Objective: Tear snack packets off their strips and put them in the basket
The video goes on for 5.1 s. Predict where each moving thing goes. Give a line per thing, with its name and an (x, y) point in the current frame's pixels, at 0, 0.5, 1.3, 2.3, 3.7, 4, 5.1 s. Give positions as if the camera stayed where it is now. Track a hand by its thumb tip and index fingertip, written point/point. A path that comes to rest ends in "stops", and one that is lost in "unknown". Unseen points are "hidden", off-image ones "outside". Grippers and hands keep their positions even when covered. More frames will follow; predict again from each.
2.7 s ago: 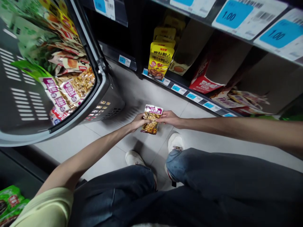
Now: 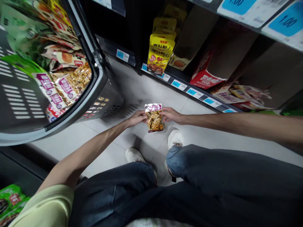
left hand: (149, 118)/(150, 117) (152, 117)/(151, 117) (154, 122)/(153, 117) (156, 126)/(155, 119) (148, 123)/(151, 117) (149, 121)/(152, 115) (152, 125)/(154, 117)
right hand: (159, 113)/(158, 114) (159, 113)/(158, 113) (156, 119)/(156, 109) (157, 123)/(154, 114) (157, 118)/(160, 118) (156, 119)/(159, 116) (157, 120)/(157, 115)

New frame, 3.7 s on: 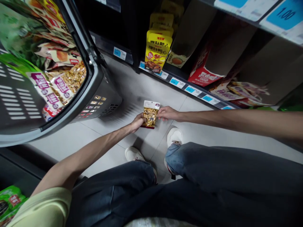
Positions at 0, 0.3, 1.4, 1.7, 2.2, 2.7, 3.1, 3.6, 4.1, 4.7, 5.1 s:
left hand: (147, 122)/(149, 116) (148, 119)/(150, 113) (151, 123)/(153, 116) (152, 124)/(153, 117) (152, 127)/(153, 116) (152, 127)/(154, 115) (153, 127)/(154, 114) (153, 127)/(154, 120) (152, 126)/(155, 114) (154, 125)/(154, 117) (155, 124)/(155, 117)
right hand: (155, 116)/(158, 116) (155, 118)/(157, 114) (155, 119)/(155, 114) (157, 123)/(152, 115) (158, 124)/(154, 116) (157, 124)/(154, 115) (157, 124)/(153, 115) (156, 124)/(154, 115) (156, 124)/(151, 114) stops

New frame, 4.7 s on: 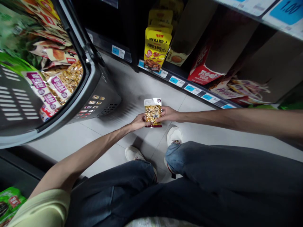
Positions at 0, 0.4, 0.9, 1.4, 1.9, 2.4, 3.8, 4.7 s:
purple-and-white snack packet: (153, 113) (153, 113) (153, 112) (152, 112) (153, 113) (153, 113) (149, 113) (153, 125)
left hand: (154, 124)/(154, 117) (154, 124)/(154, 116) (155, 123)/(154, 116) (153, 122)/(152, 115) (152, 120)/(151, 116) (152, 120)/(152, 115) (148, 117)/(148, 115) (152, 125)/(154, 126)
right hand: (156, 121)/(152, 112) (156, 123)/(151, 113) (156, 122)/(151, 112) (155, 120)/(152, 113) (155, 122)/(155, 116) (156, 123)/(155, 116) (155, 117)/(157, 115) (156, 127)/(160, 126)

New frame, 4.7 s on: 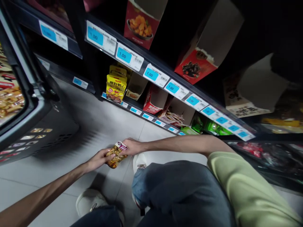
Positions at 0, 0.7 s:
right hand: (119, 156)/(124, 154) (190, 120)/(186, 112)

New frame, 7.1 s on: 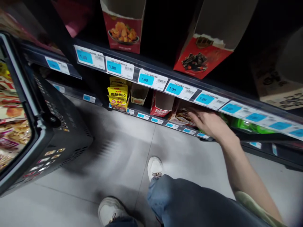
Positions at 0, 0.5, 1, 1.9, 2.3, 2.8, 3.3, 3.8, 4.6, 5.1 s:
purple-and-white snack packet: hidden hidden (95, 192) (120, 152) (122, 154) (121, 160) (122, 158) (122, 161) (121, 164) (124, 164)
right hand: (190, 113)/(189, 109) (141, 165)/(126, 154) unknown

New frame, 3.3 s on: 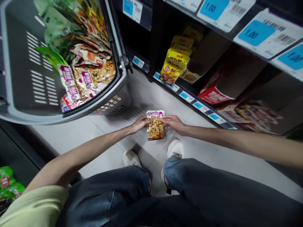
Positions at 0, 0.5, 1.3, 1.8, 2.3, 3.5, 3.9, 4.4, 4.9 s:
left hand: (154, 121)/(154, 120) (153, 122)/(154, 122) (154, 126)/(156, 124) (156, 131)/(157, 126) (157, 132)/(158, 125) (156, 126)/(157, 126) (155, 125)/(154, 123) (153, 131)/(153, 125) (152, 131)/(151, 128)
right hand: (160, 120)/(160, 120) (159, 123)/(157, 122) (157, 128)/(154, 123) (156, 128)/(154, 123) (157, 131)/(153, 124) (158, 128)/(155, 122) (160, 126)/(158, 119) (161, 126)/(158, 120) (162, 131)/(157, 124)

